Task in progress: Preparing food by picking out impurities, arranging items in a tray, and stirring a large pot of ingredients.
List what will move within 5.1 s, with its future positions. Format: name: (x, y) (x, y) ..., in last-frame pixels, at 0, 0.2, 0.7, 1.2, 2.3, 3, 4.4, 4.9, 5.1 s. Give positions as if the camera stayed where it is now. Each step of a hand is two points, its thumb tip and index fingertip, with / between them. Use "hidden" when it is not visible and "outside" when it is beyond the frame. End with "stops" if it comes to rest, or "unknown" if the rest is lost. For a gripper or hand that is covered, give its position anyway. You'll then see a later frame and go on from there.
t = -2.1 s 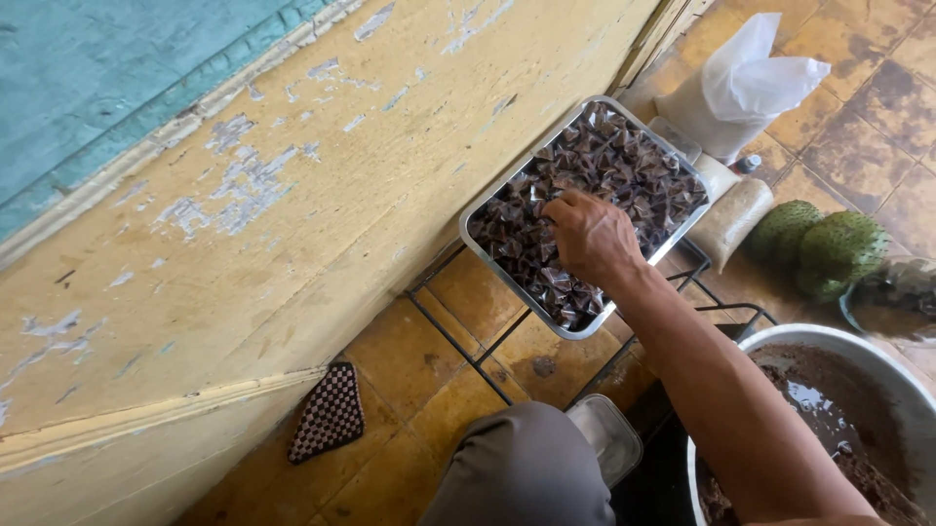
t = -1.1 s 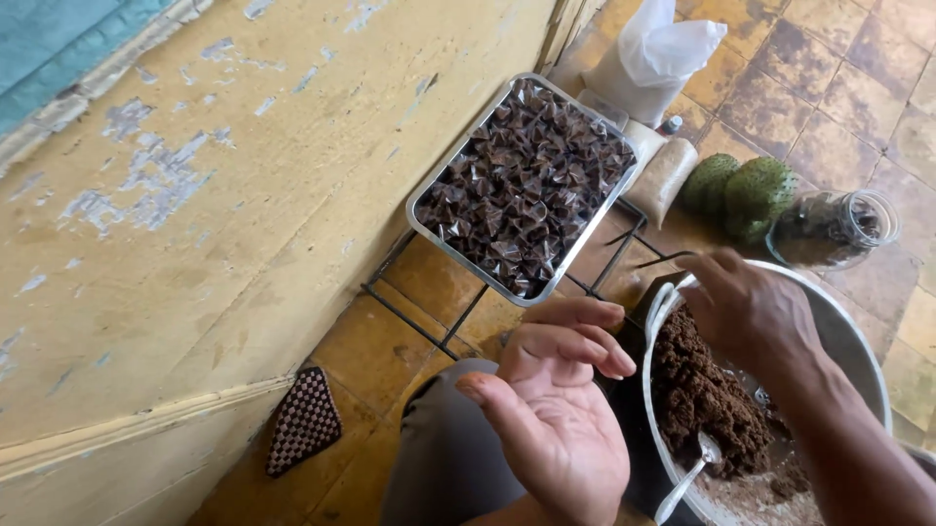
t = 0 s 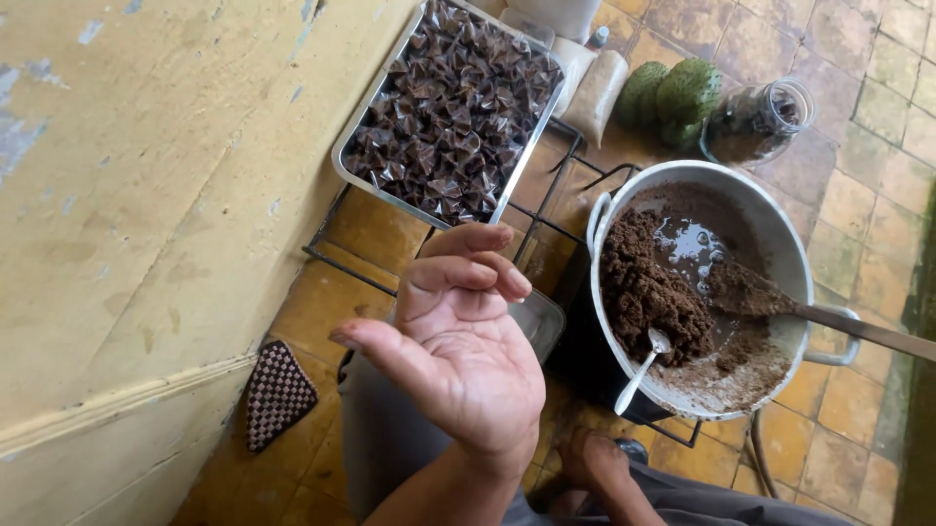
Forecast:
small metal spoon: (642, 370) (642, 370) (642, 370) (642, 370) (642, 370) (642, 370) (642, 339) (621, 323) (619, 322)
long wooden stirring paddle: (834, 320) (834, 320) (834, 320) (834, 320) (834, 320) (834, 320) (864, 348) (824, 372) (820, 370)
left hand: (351, 341)/(489, 286) (326, 416)/(484, 343) outside/(373, 477) outside/(331, 465) outside outside (639, 348)/(633, 368) (619, 336)/(613, 348) (616, 334)/(610, 347)
right hand: (571, 447)/(583, 432) (559, 418)/(576, 410) (573, 398)/(567, 419) (585, 398)/(601, 407) (599, 415)/(603, 408) (555, 469)/(574, 463) (871, 360)/(869, 336) (834, 375)/(814, 344) (821, 366)/(800, 337)

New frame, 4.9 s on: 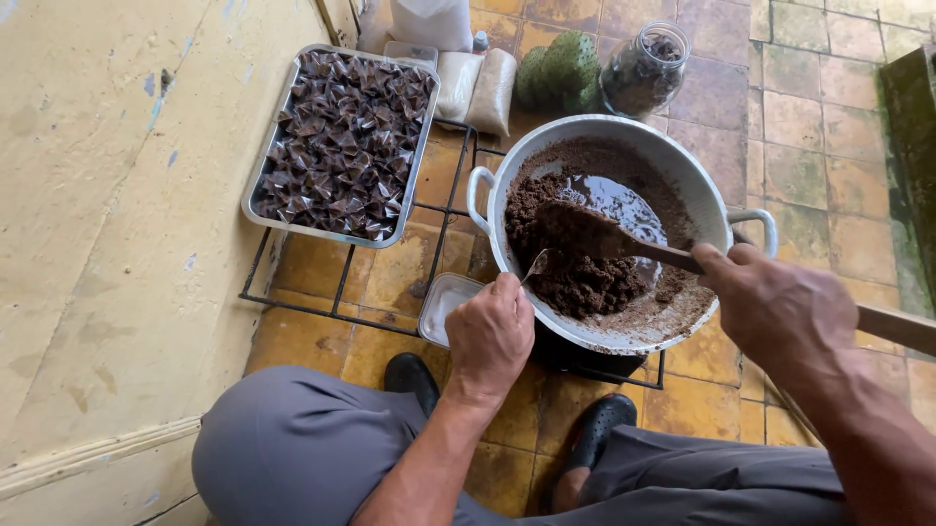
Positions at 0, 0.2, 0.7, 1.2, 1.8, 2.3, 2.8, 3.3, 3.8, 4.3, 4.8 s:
small metal spoon: (524, 279) (522, 278) (515, 272) (499, 263) (510, 266) (514, 263) (512, 261) (513, 266) (514, 265) (507, 263) (504, 261)
long wooden stirring paddle: (724, 270) (725, 271) (751, 268) (756, 304) (760, 292) (754, 310) (771, 282) (703, 271) (741, 267) (799, 278) (752, 312)
left hand: (517, 289)/(513, 301) (514, 288)/(511, 301) (505, 278)/(503, 294) (489, 274)/(490, 283) (499, 273)/(504, 280) (502, 271)/(508, 278) (499, 271)/(505, 278) (499, 277)/(506, 281) (502, 275)/(508, 282) (503, 271)/(504, 280) (498, 270)/(499, 280)
right hand: (721, 268)/(702, 246) (714, 264)/(693, 244) (743, 260)/(727, 246) (756, 296)/(718, 277) (757, 290)/(735, 267) (751, 301)/(719, 277) (769, 276)/(752, 255) (676, 263)/(668, 250) (703, 254)/(701, 245) (783, 264)/(772, 263) (732, 300)/(704, 278)

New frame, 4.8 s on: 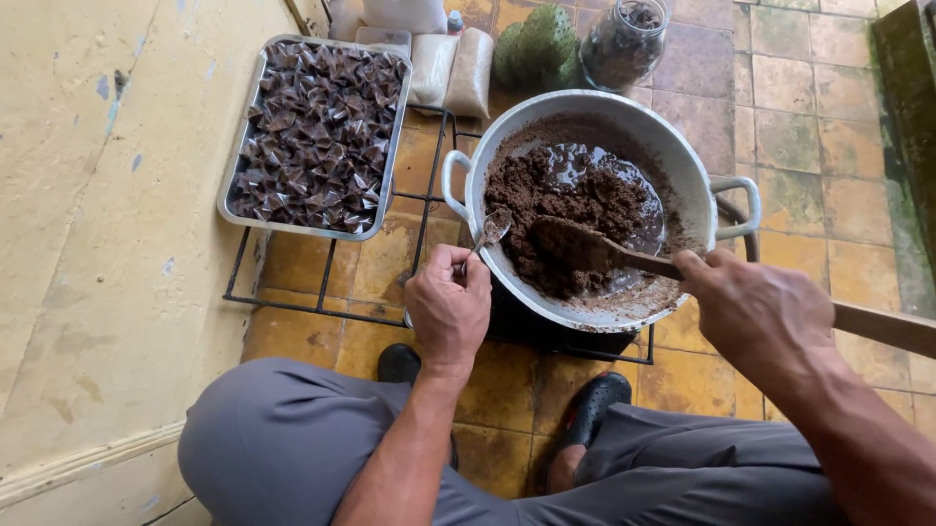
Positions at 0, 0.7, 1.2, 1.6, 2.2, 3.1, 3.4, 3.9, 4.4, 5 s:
small metal spoon: (477, 247) (479, 247) (477, 246) (482, 242) (496, 244) (508, 238) (509, 241) (481, 227) (373, 251) (409, 179)
long wooden stirring paddle: (731, 283) (735, 272) (766, 263) (729, 262) (728, 274) (763, 253) (750, 265) (754, 266) (744, 244) (776, 254)
left hand: (472, 257)/(473, 266) (472, 256)/(476, 267) (473, 256)/(476, 267) (476, 252)/(480, 260) (482, 253)/(486, 259) (493, 262)/(489, 259) (492, 262)/(487, 257) (462, 257)/(458, 249) (353, 281)/(354, 281) (405, 206)/(398, 201)
right hand: (709, 272)/(682, 251) (706, 267)/(703, 259) (740, 259)/(741, 261) (691, 253)/(692, 242) (689, 257)/(691, 240) (732, 244)/(723, 212) (721, 249)/(704, 229) (725, 255)/(715, 234) (727, 241)/(729, 236) (746, 249)/(746, 239)

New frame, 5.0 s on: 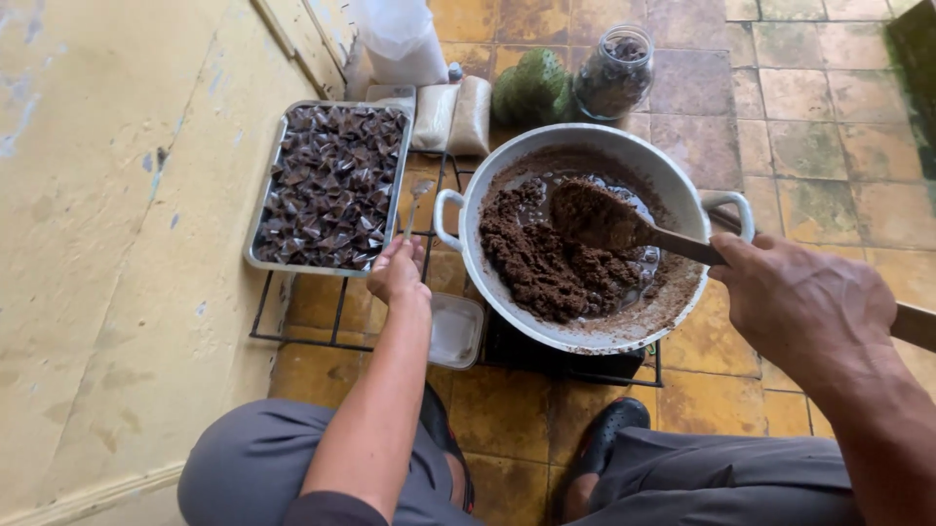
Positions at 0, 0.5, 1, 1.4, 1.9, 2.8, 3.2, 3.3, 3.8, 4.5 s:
small metal spoon: (411, 218) (424, 165) (427, 166) (429, 168) (431, 176) stops
long wooden stirring paddle: (753, 267) (749, 266) (747, 258) (756, 260) (806, 279) (793, 326) (777, 356) (773, 348) (756, 328) (690, 376)
left hand: (410, 243)/(403, 238) (425, 196)/(421, 190) (437, 198)/(429, 190) (439, 205)/(431, 195) (415, 210)/(410, 195) (433, 226)/(409, 208) (442, 222)/(443, 210) (442, 223)/(443, 212) (443, 221)/(445, 213) (442, 216)/(441, 196)
right hand: (721, 264)/(724, 254) (726, 266)/(731, 263) (724, 262)/(730, 246) (735, 262)/(738, 238) (787, 287)/(789, 283) (767, 327)/(763, 330) (699, 336)/(696, 321) (696, 326)/(690, 309) (698, 310)/(688, 312) (655, 354)/(607, 308)

